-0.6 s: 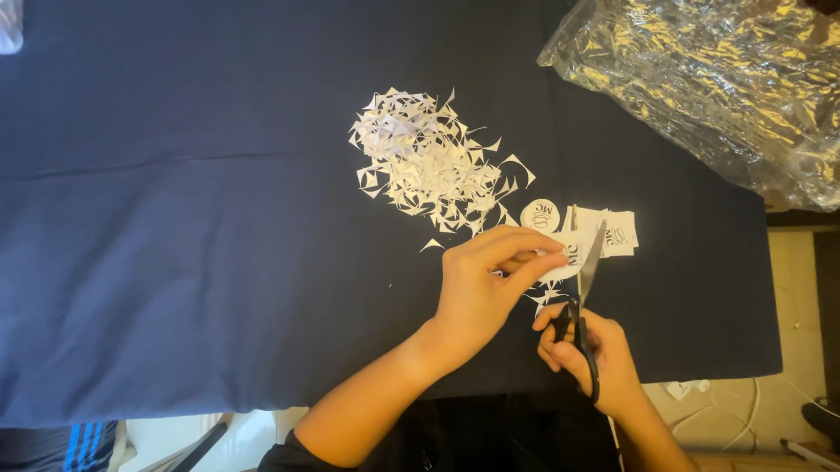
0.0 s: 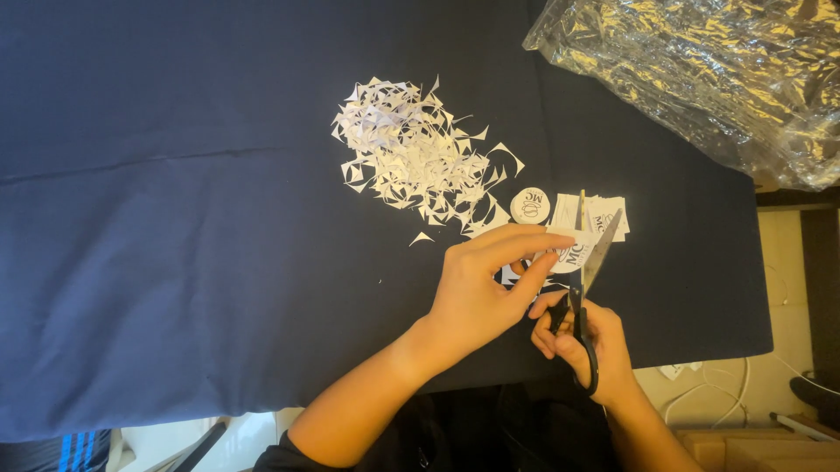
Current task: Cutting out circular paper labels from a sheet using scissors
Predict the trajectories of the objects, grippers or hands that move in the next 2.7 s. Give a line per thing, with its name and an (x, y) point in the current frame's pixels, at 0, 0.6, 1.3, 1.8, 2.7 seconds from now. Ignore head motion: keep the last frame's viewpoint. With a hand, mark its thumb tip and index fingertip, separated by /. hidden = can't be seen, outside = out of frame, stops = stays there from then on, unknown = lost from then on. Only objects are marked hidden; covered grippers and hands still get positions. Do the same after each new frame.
black-handled scissors: (580, 295) (582, 292) (587, 287) (573, 266) (571, 280)
white paper label with MC logo: (566, 250) (566, 256) (560, 259) (547, 240) (555, 242)
left hand: (551, 254)/(569, 245) (554, 260)/(571, 252) (549, 252)/(570, 244) (548, 236)/(561, 225) (551, 244)/(556, 232)
right hand: (554, 335)/(533, 318) (558, 333)/(533, 313) (569, 322)/(572, 336) (556, 310)/(548, 325) (551, 322)/(536, 312)

